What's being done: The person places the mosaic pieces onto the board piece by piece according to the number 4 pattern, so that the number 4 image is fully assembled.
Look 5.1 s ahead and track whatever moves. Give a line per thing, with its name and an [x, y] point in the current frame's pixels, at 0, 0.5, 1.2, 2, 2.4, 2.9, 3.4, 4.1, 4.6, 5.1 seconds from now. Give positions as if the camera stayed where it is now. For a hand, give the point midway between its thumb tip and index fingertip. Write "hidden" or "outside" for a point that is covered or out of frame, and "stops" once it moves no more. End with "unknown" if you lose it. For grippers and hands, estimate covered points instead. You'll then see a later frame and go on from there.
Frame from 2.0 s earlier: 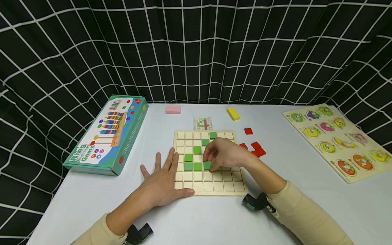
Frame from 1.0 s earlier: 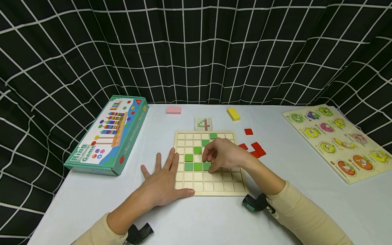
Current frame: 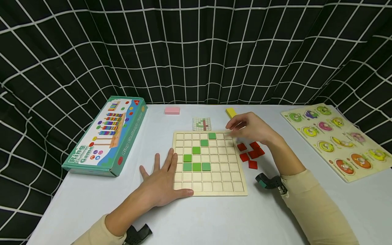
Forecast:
red square mosaic tile: hidden hidden [247, 131] [246, 130] [244, 130] [240, 132] [233, 135] [224, 139] [218, 142] [213, 142]
right hand: [233, 132] [246, 128] [251, 131] [250, 130] [247, 131] [242, 132] [237, 135] [227, 139] [222, 142] [218, 143]

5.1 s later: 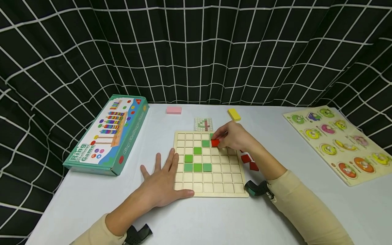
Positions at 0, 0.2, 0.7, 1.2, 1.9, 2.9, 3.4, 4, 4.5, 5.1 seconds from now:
right hand: [220, 144] [219, 144] [219, 145] [219, 145] [226, 141] [248, 145] [248, 149] [248, 150] [248, 148] [246, 145]

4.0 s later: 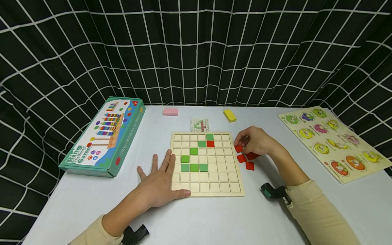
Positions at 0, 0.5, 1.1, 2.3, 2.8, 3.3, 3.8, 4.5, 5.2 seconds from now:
red square mosaic tile: [239, 148] [239, 146] [238, 145] [220, 149] [213, 149] stops
right hand: [243, 150] [243, 147] [241, 145] [224, 149] [217, 151] [216, 151] [216, 152] [219, 148] [245, 139]

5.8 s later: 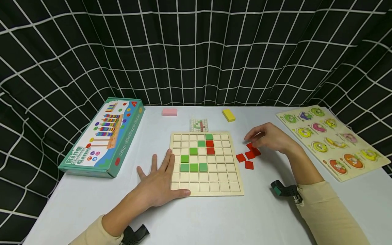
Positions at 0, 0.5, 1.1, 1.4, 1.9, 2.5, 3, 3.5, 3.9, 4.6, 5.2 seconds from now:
red square mosaic tile: [251, 146] [251, 146] [249, 145] [249, 144] [248, 144] [246, 143] [244, 143] [239, 144] [232, 147] [220, 151] [213, 157]
right hand: [252, 142] [255, 144] [253, 142] [251, 142] [251, 143] [249, 143] [246, 143] [241, 144] [234, 148] [223, 153] [218, 158]

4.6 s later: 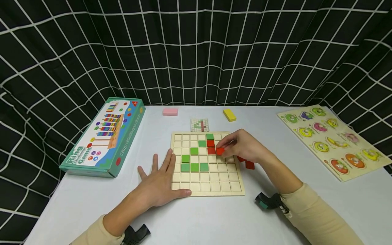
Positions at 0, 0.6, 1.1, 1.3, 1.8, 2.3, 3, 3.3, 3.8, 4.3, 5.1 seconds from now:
red square mosaic tile: [220, 151] [214, 156] stops
right hand: [224, 152] [218, 158] [218, 159] [217, 160] [218, 160] [221, 155] [241, 147] [252, 146] [261, 151] stops

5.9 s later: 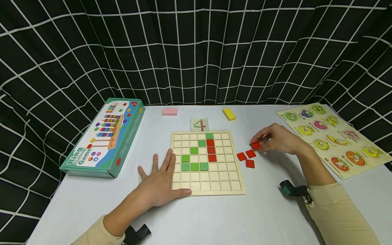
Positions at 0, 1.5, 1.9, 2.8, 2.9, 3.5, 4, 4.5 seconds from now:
red square mosaic tile: [255, 146] [235, 151] [229, 155] [217, 163] [215, 164] [213, 166] stops
right hand: [259, 147] [237, 153] [233, 156] [222, 166] [221, 166] [219, 168] [219, 167] [228, 158]

